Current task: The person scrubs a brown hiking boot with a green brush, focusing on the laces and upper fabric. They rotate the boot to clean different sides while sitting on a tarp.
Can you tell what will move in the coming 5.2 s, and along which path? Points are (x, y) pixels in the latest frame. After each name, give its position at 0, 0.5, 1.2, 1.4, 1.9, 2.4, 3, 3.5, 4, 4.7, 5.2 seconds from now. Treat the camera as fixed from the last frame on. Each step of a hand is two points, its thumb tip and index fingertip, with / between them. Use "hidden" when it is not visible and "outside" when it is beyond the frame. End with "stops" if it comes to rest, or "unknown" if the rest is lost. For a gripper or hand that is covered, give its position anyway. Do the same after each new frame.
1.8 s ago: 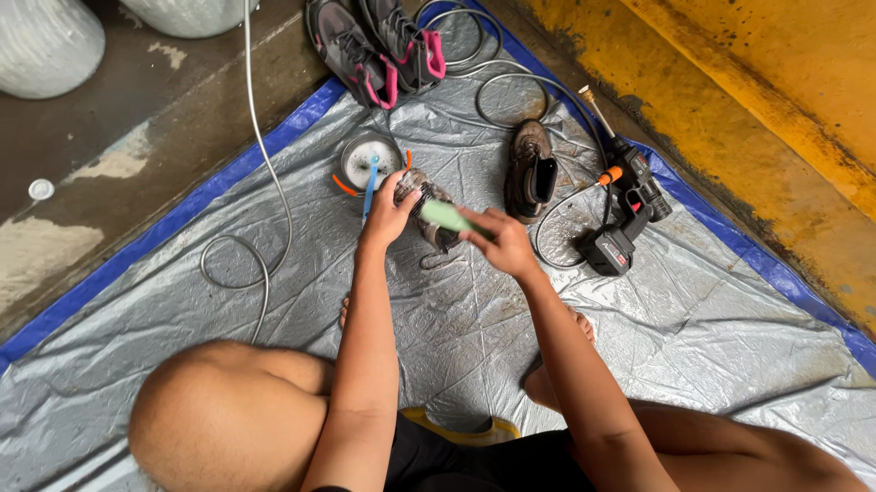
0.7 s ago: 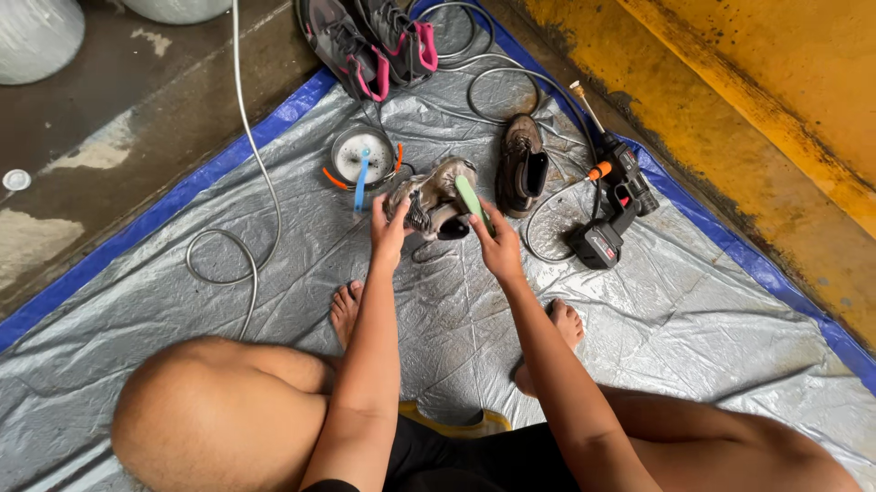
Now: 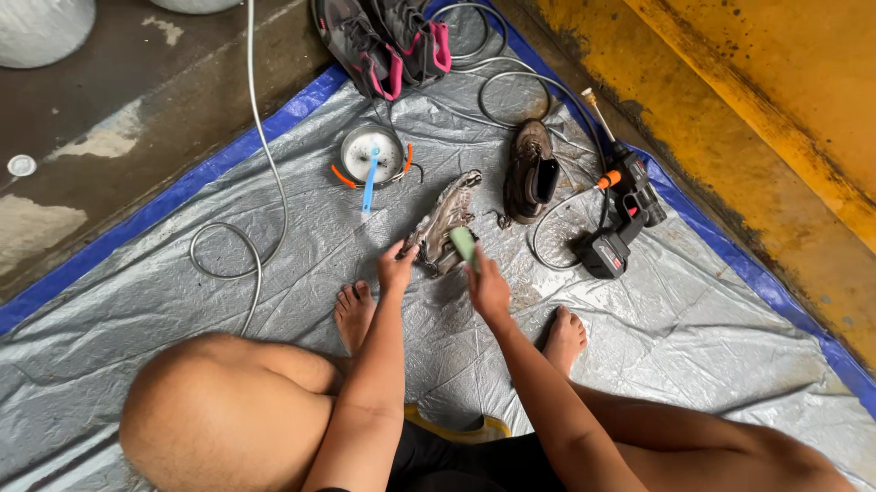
green scrub brush: (465, 247) (467, 247) (437, 264) (441, 252) (419, 251) (420, 243) (443, 224) (438, 213) (439, 206) (448, 241) (474, 245)
left hand: (416, 245)/(405, 238) (411, 245)/(403, 240) (412, 248)/(406, 240) (412, 247)/(406, 240) (408, 249)/(403, 242) (410, 250)/(403, 243) (421, 249)/(414, 222) (416, 247)/(415, 227) (415, 248)/(424, 222) stops
right hand: (463, 267)/(473, 243) (466, 265)/(475, 245) (449, 282)/(443, 256) (447, 273)/(447, 247) (435, 266)/(425, 240) (432, 258)/(426, 233) (447, 246)/(450, 221) (450, 229)/(445, 206) (450, 227)/(450, 203) (454, 262)/(455, 236) (468, 265)/(472, 247)

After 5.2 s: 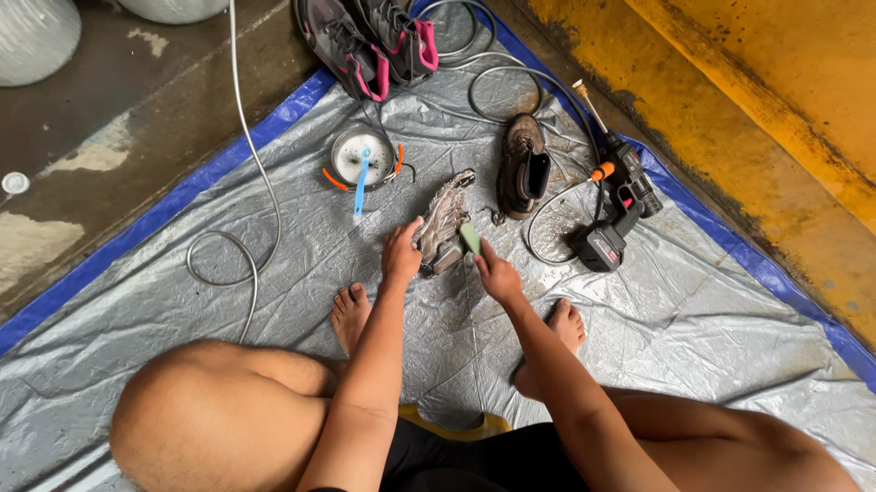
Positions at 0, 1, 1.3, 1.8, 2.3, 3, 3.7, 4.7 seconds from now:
green scrub brush: (472, 241) (450, 258) (452, 265) (456, 251) (464, 237) (439, 245) (442, 222) (424, 217)
right hand: (467, 260)/(470, 242) (456, 279)/(458, 255) (455, 283)/(459, 256) (457, 269)/(462, 247) (461, 256)/(471, 237) (445, 264)/(445, 238) (455, 238)/(450, 213) (439, 230)/(429, 208)

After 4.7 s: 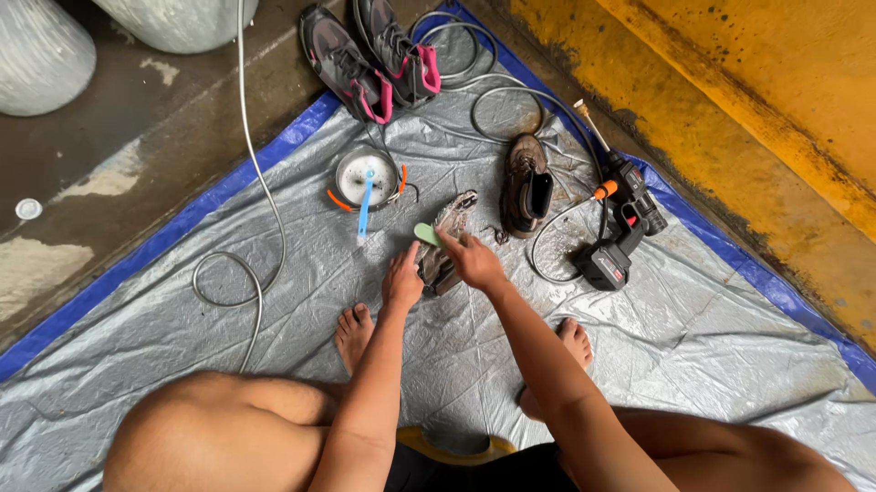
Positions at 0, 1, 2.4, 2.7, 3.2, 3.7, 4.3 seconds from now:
soapy brown hiking boot: (445, 246) (435, 279) (436, 289) (435, 285) stops
green scrub brush: (430, 236) (432, 239) (458, 243) (467, 238) (444, 259) (443, 270) (446, 269)
left hand: (416, 266)/(417, 240) (436, 269)/(427, 241) (426, 273)/(417, 252) (426, 272)/(416, 251) (415, 267)/(410, 243) stops
right hand: (445, 249)/(435, 227) (441, 261)/(439, 237) (461, 264)/(463, 237) (465, 261)/(472, 235) (459, 273)/(449, 254) (448, 276)/(443, 263) (456, 279)/(448, 263)

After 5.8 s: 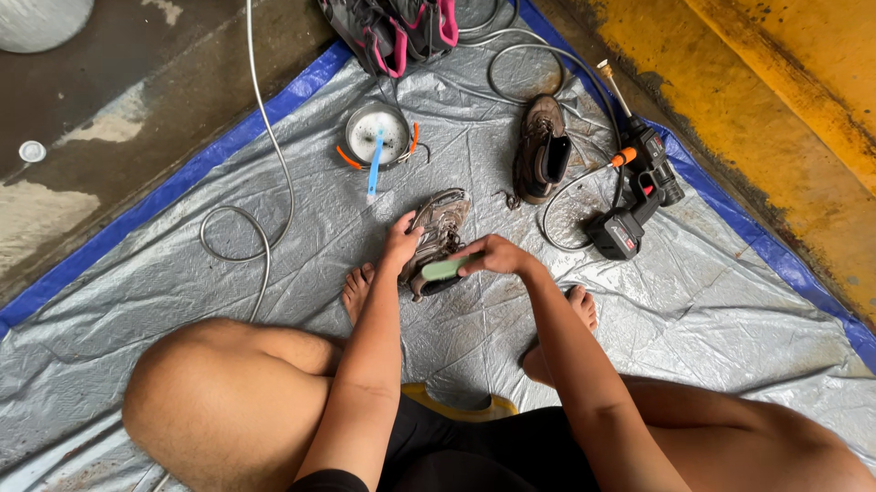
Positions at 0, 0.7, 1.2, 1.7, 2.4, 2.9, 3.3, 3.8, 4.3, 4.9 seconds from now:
green scrub brush: (443, 269) (432, 265) (462, 227) (439, 245) (450, 216) (434, 232) (446, 209) (438, 213) (436, 213) (421, 220)
right hand: (454, 275)/(448, 259) (440, 272)/(434, 256) (466, 241)/(467, 221) (447, 258)/(444, 240) (459, 230)/(458, 210) (447, 239)/(446, 234) (451, 227)/(454, 234) (449, 225)/(445, 208) (449, 223)/(446, 221) (438, 244)/(427, 218)

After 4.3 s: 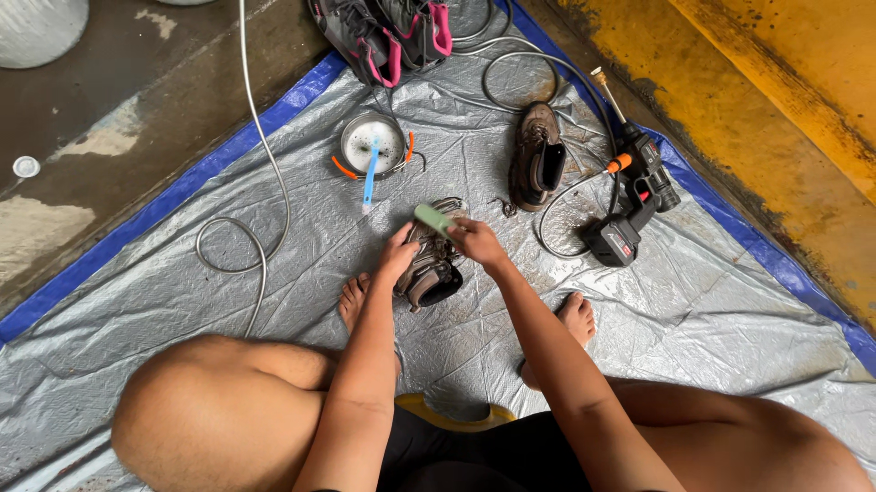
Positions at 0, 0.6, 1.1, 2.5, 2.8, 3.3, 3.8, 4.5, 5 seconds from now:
soapy brown hiking boot: (430, 256) (433, 258) (431, 257) (434, 255) (432, 253) (430, 246) (438, 245) (439, 229) (446, 224)
green scrub brush: (435, 220) (419, 228) (415, 233) (446, 234) (461, 225) (453, 229) (472, 227) (461, 219) (462, 224)
left hand: (421, 250)/(414, 223) (425, 246)/(415, 228) (419, 248)/(413, 228) (421, 241)/(410, 222) (420, 239)/(401, 206) (440, 279)/(412, 221) (427, 236)/(445, 227) (434, 252)/(421, 212) (428, 230)/(424, 215)
right hand: (448, 230)/(445, 228) (437, 251)/(426, 226) (430, 252)/(420, 235) (459, 258)/(449, 236) (467, 250)/(464, 227) (454, 245)/(460, 229) (464, 244)/(472, 230) (458, 238)/(465, 223) (457, 243)/(463, 229)

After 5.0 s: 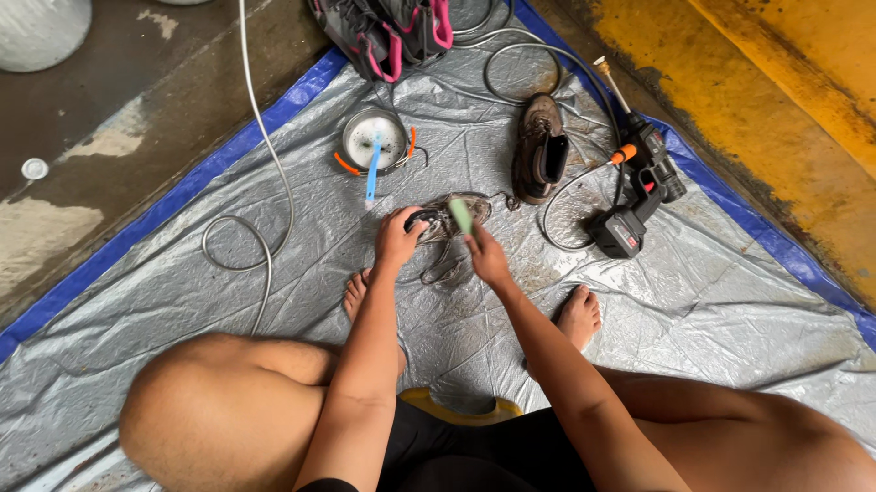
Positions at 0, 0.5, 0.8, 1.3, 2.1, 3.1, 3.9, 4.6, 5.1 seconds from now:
green scrub brush: (461, 217) (481, 213) (491, 204) (485, 208) (419, 212) (410, 203) (491, 200) (482, 193) (491, 199)
left hand: (427, 223)/(423, 209) (438, 232)/(433, 216) (439, 232)/(434, 217) (424, 221)/(383, 211) (402, 204)/(389, 199) (412, 222)/(396, 210) (407, 221)/(398, 220) (426, 221)/(386, 206) (425, 222)/(393, 195)
right hand: (456, 236)/(463, 222) (482, 232)/(489, 214) (491, 227)/(500, 204) (484, 229)/(495, 210) (424, 233)/(431, 212) (415, 221)/(421, 203) (486, 218)/(497, 203) (490, 206)/(495, 199) (491, 211)/(498, 199)

